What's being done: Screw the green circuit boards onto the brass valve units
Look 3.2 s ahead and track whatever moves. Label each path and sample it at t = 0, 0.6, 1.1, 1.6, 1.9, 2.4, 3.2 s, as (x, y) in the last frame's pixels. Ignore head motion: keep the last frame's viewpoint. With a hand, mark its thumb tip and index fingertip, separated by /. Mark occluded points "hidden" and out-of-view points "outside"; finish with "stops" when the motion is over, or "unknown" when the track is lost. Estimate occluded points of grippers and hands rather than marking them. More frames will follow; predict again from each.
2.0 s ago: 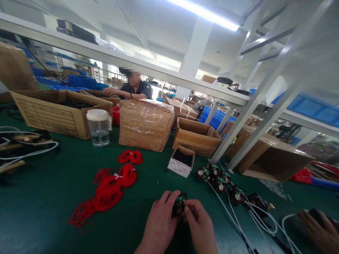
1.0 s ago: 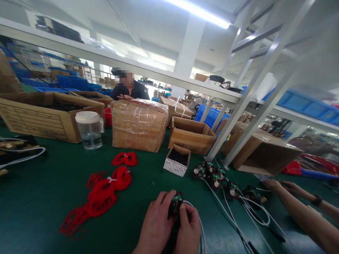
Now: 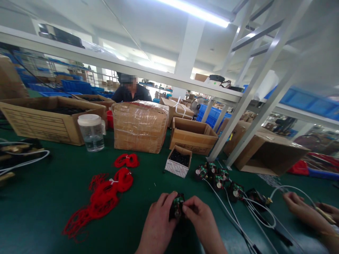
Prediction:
black valve unit with green board and white cable: (178, 206) (177, 204) (176, 206) (177, 206) (178, 206) (184, 207) (222, 188)
left hand: (169, 219)/(176, 194) (169, 218)/(177, 194) (171, 218)/(177, 194) (168, 219)/(176, 195) (171, 219)/(177, 194) (171, 213)/(174, 192) (208, 194)/(209, 178)
right hand: (184, 207)/(184, 211) (183, 206)/(185, 212) (184, 207)/(181, 217) (182, 206)/(182, 207) (186, 207)/(183, 215) (194, 207)/(192, 200) (244, 202)/(235, 192)

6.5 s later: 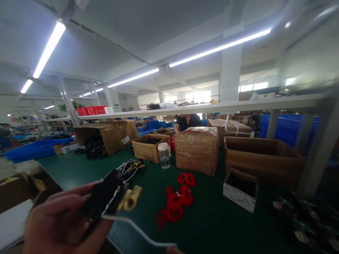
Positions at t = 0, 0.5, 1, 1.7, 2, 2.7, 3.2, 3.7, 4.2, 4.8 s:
black valve unit with green board and white cable: (131, 190) (224, 228) (236, 234) (240, 236) (240, 237) (243, 237) (241, 238) (241, 235) stops
thin red wire: hidden hidden hidden hidden hidden hidden hidden hidden (184, 194) (234, 239)

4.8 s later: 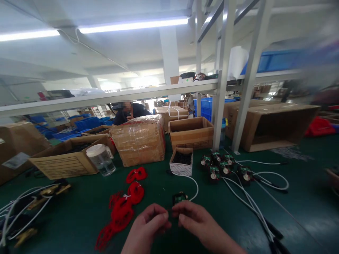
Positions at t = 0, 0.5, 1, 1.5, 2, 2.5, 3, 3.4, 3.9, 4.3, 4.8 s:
thin red wire: (171, 214) (177, 215) (181, 211) (178, 206) (178, 203) (177, 202) (177, 202) (176, 201) (176, 199) (177, 198) (177, 196)
left hand: (168, 214)/(165, 217) (173, 216)/(170, 218) (179, 213)/(178, 216) (173, 209)/(175, 210) (173, 205)/(175, 206) (172, 205)/(175, 206) (171, 204)/(173, 205) (170, 202)/(173, 199) (170, 200)/(173, 198) (171, 199)/(173, 198) (173, 196)/(174, 197)
right hand: (178, 220)/(172, 214) (184, 219)/(184, 219) (187, 209)/(184, 212) (186, 204)/(183, 207) (184, 200)/(181, 202) (184, 197)/(179, 198) (182, 197)/(179, 201) (182, 197)/(180, 201) (183, 197)/(180, 201) (183, 196)/(179, 197) (185, 196)/(180, 197)

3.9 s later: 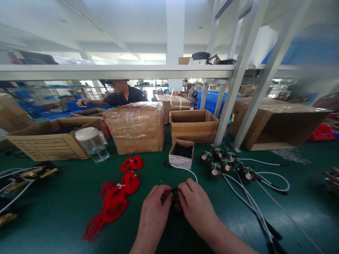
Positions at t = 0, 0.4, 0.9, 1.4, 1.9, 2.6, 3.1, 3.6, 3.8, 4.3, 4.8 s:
left hand: (169, 194)/(172, 192) (169, 193)/(171, 192) (172, 191)/(173, 191) (173, 190)/(173, 192) (172, 190)/(173, 194) (173, 190)/(173, 194) (172, 191)/(173, 194) (170, 196)/(173, 192) (171, 204)/(172, 190) (173, 210)/(172, 191) (174, 217)/(171, 190)
right hand: (182, 192)/(179, 196) (183, 190)/(178, 191) (185, 191)/(180, 191) (188, 188)/(183, 189) (184, 190)/(180, 190) (187, 192)/(180, 189) (186, 192)/(180, 189) (191, 202)/(180, 188) (192, 209)/(180, 188) (190, 214)/(180, 188) (187, 213)/(182, 184)

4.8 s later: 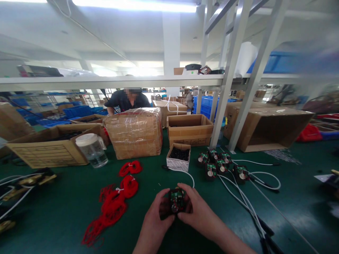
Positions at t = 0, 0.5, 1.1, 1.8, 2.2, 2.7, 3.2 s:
small black plastic part: hidden hidden (176, 147) (187, 205) (186, 205) (186, 207) (182, 207)
right hand: (184, 213)/(179, 185) (173, 154)/(175, 152) (177, 149)/(176, 149) (186, 210)/(187, 204) (187, 206)/(184, 205) (187, 211)/(184, 205) (185, 213)/(181, 208)

